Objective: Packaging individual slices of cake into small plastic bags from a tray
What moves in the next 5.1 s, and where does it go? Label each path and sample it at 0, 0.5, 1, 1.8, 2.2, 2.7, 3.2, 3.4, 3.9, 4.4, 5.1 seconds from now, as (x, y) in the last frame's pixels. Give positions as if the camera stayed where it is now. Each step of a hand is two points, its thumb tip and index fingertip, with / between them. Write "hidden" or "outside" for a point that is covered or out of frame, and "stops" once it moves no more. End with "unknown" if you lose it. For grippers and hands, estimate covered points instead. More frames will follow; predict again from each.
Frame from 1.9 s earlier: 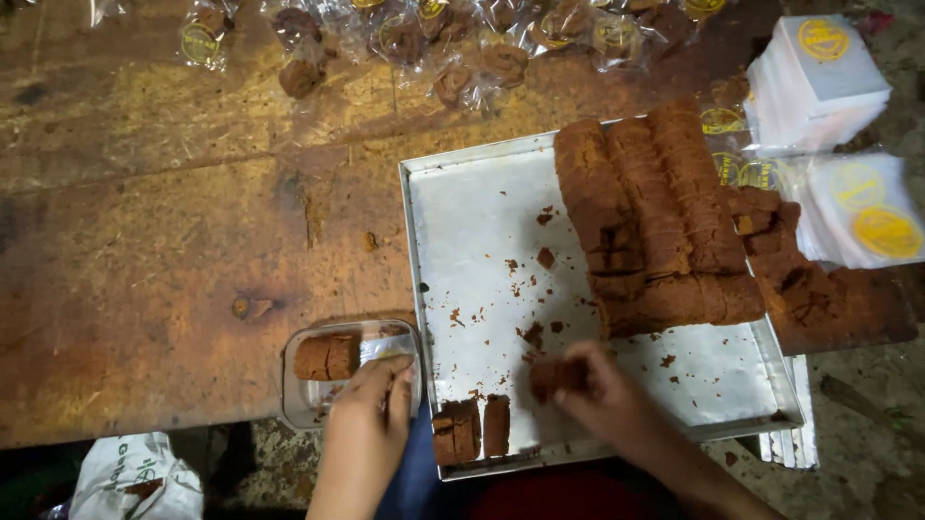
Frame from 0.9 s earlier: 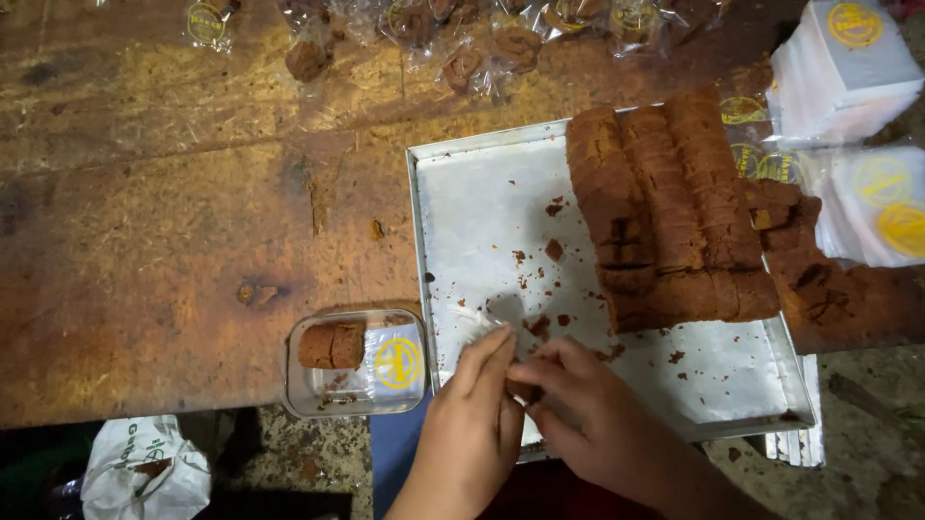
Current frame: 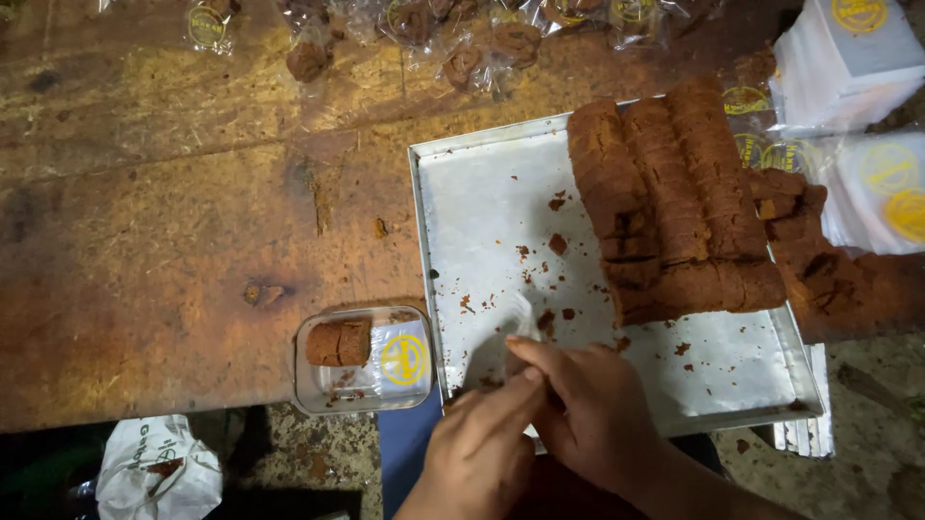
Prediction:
chocolate cake slice: (520, 361) (532, 371) (505, 173) hidden hidden hidden hidden hidden hidden hidden hidden
chocolate cake slice: (506, 415) (506, 415) (506, 415) (504, 370) (522, 364) hidden hidden hidden hidden hidden hidden
chocolate cake slice: (476, 419) (476, 419) (476, 419) hidden hidden (479, 429) (474, 372) (493, 384) hidden hidden hidden
chocolate cake slice: (456, 422) (456, 422) (456, 422) (456, 422) (456, 422) (456, 422) (456, 422) (456, 422) (456, 422) (487, 337) hidden
clear bag with yellow logo: (520, 324) (526, 357) (512, 185) hidden hidden hidden hidden hidden hidden hidden hidden
clear bag with yellow logo: (402, 358) (402, 358) (393, 345) (468, 323) (513, 342) hidden hidden hidden hidden hidden hidden
clear bag with yellow logo: hidden hidden hidden (393, 358) (393, 358) (390, 347) (458, 340) (462, 335) hidden hidden hidden
clear bag with yellow logo: hidden hidden hidden hidden hidden hidden (385, 349) (385, 349) (398, 338) (442, 317) (526, 326)
left hand: (516, 429)/(536, 387) (529, 429)/(559, 382) (432, 367)/(440, 359) (468, 388)/(485, 329) (504, 435)/(529, 384) (422, 373)/(426, 378) (440, 390)/(452, 330) (473, 397)/(492, 344) (422, 365)/(422, 362) (452, 376)/(468, 330) (494, 375)/(504, 357)
right hand: (519, 386)/(511, 344) (541, 374)/(525, 343) (573, 322)/(560, 246) (524, 400)/(525, 383) (529, 358)/(505, 327) (500, 445)/(477, 411) (499, 400)/(507, 375) (501, 403)/(486, 357) (514, 370)/(484, 354) (511, 368)/(516, 326) (557, 346)/(536, 299)

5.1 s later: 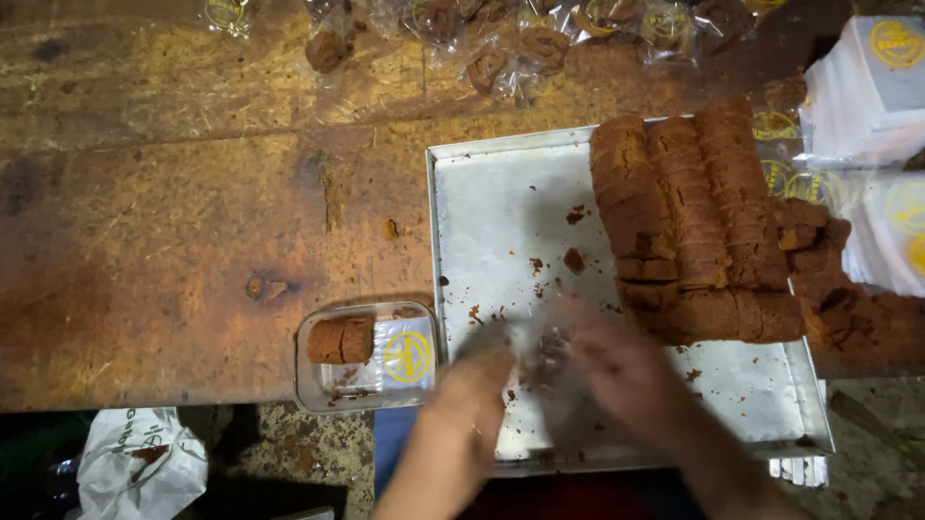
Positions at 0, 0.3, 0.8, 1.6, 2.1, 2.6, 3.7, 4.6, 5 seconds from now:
sliced chocolate cake roll: (718, 316) (707, 317) (565, 355) (510, 346) stops
chocolate cake slice: hidden hidden hidden (582, 352) (596, 353) (584, 388) hidden hidden hidden
chocolate cake slice: hidden hidden hidden hidden hidden hidden (584, 354) (510, 190) (510, 190)
clear bag with yellow logo: (405, 355) (402, 343) (401, 335) (497, 327) (511, 350) (507, 354) hidden hidden hidden
clear bag with yellow logo: hidden hidden hidden (406, 345) (406, 345) (406, 345) (471, 336) (517, 195) (517, 195)
clear bag with yellow logo: hidden hidden hidden hidden hidden hidden (406, 348) (406, 326) (437, 320)
left hand: (506, 391)/(517, 373) (440, 376)/(428, 373) (424, 354)/(426, 372) (509, 377)/(532, 344) (523, 400)/(547, 355) (550, 433)/(584, 391) (468, 384)/(488, 335) (431, 355)/(421, 360) (444, 375)/(453, 341)
right hand: (570, 365)/(552, 315) (745, 301)/(796, 249) (635, 394)/(635, 348) (596, 372)/(598, 336) (596, 388)/(607, 332) (572, 422)/(568, 336) (593, 382)/(599, 339) (541, 388)/(550, 321) (574, 370)/(568, 312)

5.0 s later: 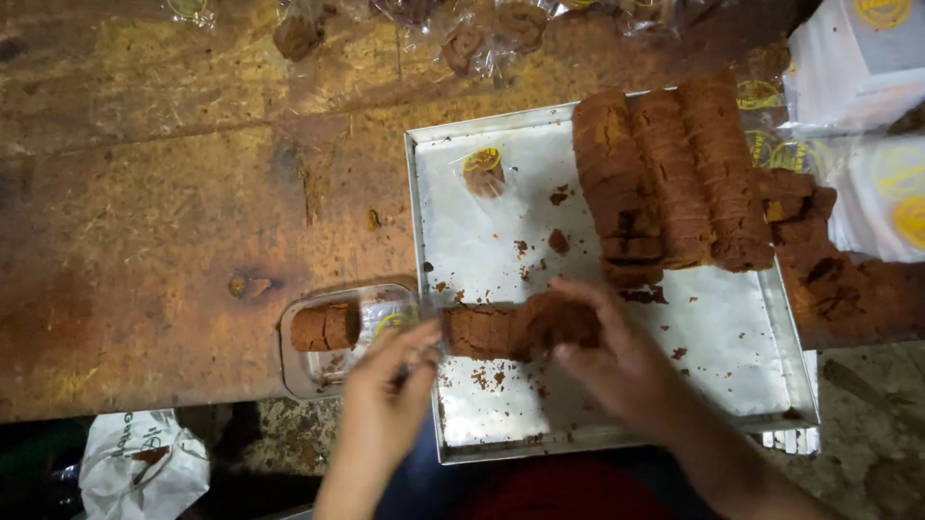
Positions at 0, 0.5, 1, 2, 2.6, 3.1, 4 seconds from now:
chocolate cake slice: (558, 324) (516, 343) hidden hidden hidden hidden hidden
chocolate cake slice: hidden hidden hidden hidden (504, 317) (502, 350) hidden
clear bag with yellow logo: (419, 311) (484, 311) (531, 302) hidden hidden hidden hidden
clear bag with yellow logo: hidden (394, 339) (389, 316) (477, 297) hidden hidden hidden
clear bag with yellow logo: hidden hidden hidden (390, 342) (396, 317) (466, 314) hidden
clear bag with yellow logo: hidden hidden hidden hidden hidden (390, 346) (392, 324)
left hand: (431, 365)/(438, 331) (502, 399)/(546, 351) (439, 356)/(437, 335) (482, 372)/(505, 307) (421, 349)/(410, 350) (460, 367)/(485, 319) (418, 347)/(408, 353)
right hand: (561, 354)/(554, 296) (513, 386)/(505, 325) (557, 332)/(544, 286) (514, 388)/(510, 309) (499, 344)/(500, 274) (523, 373)/(537, 332) (474, 359)/(494, 277)

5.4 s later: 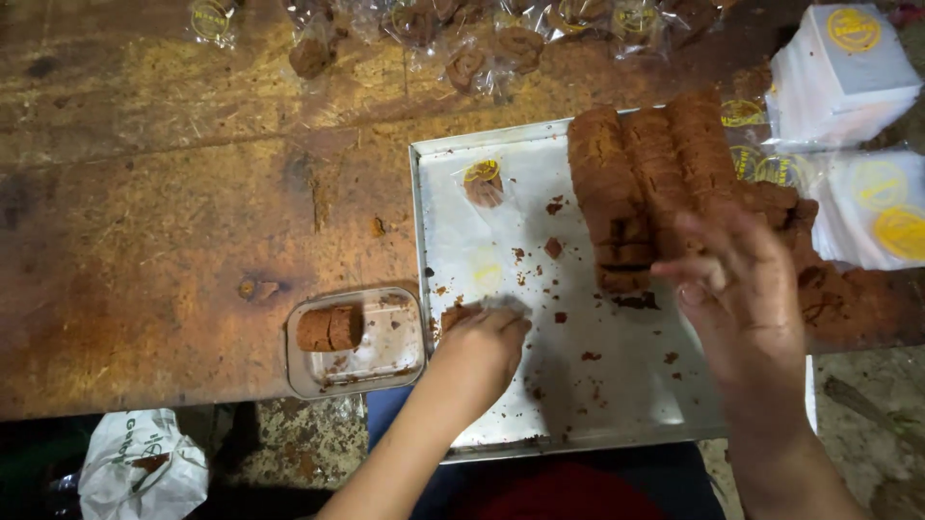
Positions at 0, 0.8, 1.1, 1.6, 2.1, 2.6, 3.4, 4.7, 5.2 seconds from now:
chocolate cake slice: hidden hidden hidden (484, 324) (488, 377) hidden hidden hidden hidden
chocolate cake slice: hidden hidden hidden (460, 314) (460, 314) (460, 314) (460, 314) (480, 288) (582, 337)
clear bag with yellow logo: (486, 277) (459, 295) (417, 356) (410, 371) (465, 358) (577, 246) hidden hidden hidden
clear bag with yellow logo: hidden hidden hidden hidden hidden (910, 210) (885, 208) (445, 355) (579, 324)
left hand: (509, 343)/(532, 322) (435, 301)/(466, 272) (401, 337)/(392, 347) (403, 393)/(401, 406) (471, 398)/(490, 342) (534, 431)/(555, 395) (523, 410)/(561, 395) (451, 391)/(457, 373) (550, 415)/(587, 363)
right hand: (685, 290)/(720, 214) (536, 346)/(509, 320) (492, 342)/(493, 329) (494, 357)/(490, 343) (500, 410)/(474, 387) (645, 312)/(632, 262) (894, 252)/(887, 236) (496, 309)/(480, 303) (562, 331)/(550, 282)

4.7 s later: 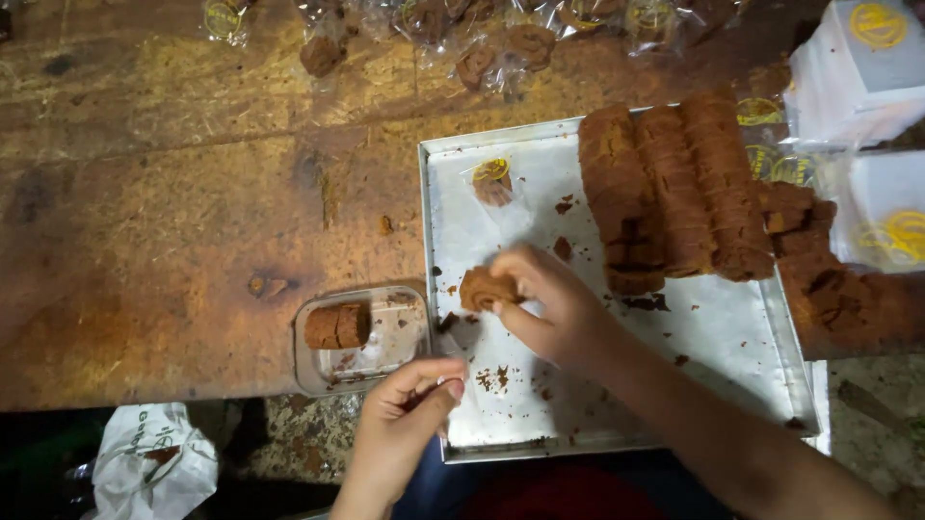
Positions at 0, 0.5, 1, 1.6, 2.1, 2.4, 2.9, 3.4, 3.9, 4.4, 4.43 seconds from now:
chocolate cake slice: (488, 289) (591, 340) hidden hidden hidden hidden hidden hidden hidden hidden hidden
clear bag with yellow logo: (452, 355) (589, 327) hidden hidden hidden hidden hidden hidden hidden hidden hidden
clear bag with yellow logo: hidden (924, 218) (900, 218) (701, 430) (477, 359) (402, 349) (403, 342) (404, 335) stops
bunch of plastic bags with yellow logos: (887, 211) (887, 211) (887, 211) (887, 211) (887, 211) (887, 211) (887, 211) (884, 220) (921, 245) (904, 223) (904, 223)
left hand: (457, 392)/(464, 374) (557, 418)/(595, 366) (497, 385)/(493, 333) (616, 452)/(572, 317) (432, 362)/(409, 366) (362, 351)/(362, 360) (400, 334)/(375, 301) (385, 341)/(368, 312) (396, 327)/(344, 285) (409, 347)/(364, 293) (409, 346)/(363, 293)
right hand: (504, 311)/(489, 304) (570, 333)/(559, 284) (883, 225)/outside (706, 400)/(686, 418) (867, 224)/outside (850, 221)/outside (866, 216)/outside (865, 226)/(892, 193) outside (920, 269)/(921, 270) (921, 271)/(924, 270)

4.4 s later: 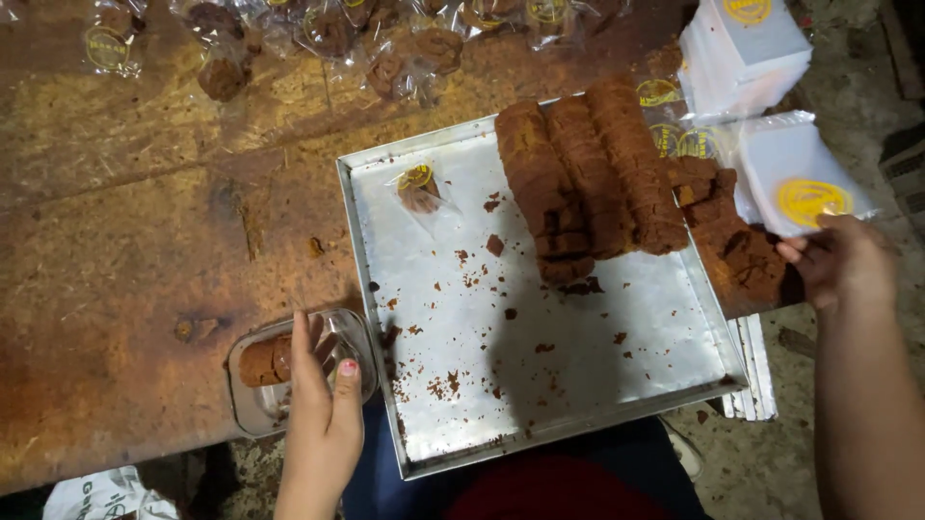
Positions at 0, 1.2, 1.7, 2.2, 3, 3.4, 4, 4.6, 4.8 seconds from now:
bunch of plastic bags with yellow logos: (799, 178) (774, 156) (762, 264) (519, 433) (607, 377) (715, 358) (812, 340) hidden hidden
left hand: (347, 366)/(295, 318) (339, 372)/(299, 321) (440, 340)/(446, 311) (513, 461)/(574, 388) (592, 419)/(580, 351) (371, 373)/(341, 317) (357, 360)/(362, 350) (349, 360)/(357, 350) (345, 353)/(355, 332)
right hand: (825, 219)/(827, 218) (769, 209)/(781, 186) (798, 234)/(806, 229) (590, 369)/(545, 284) (599, 356)/(611, 354) unknown

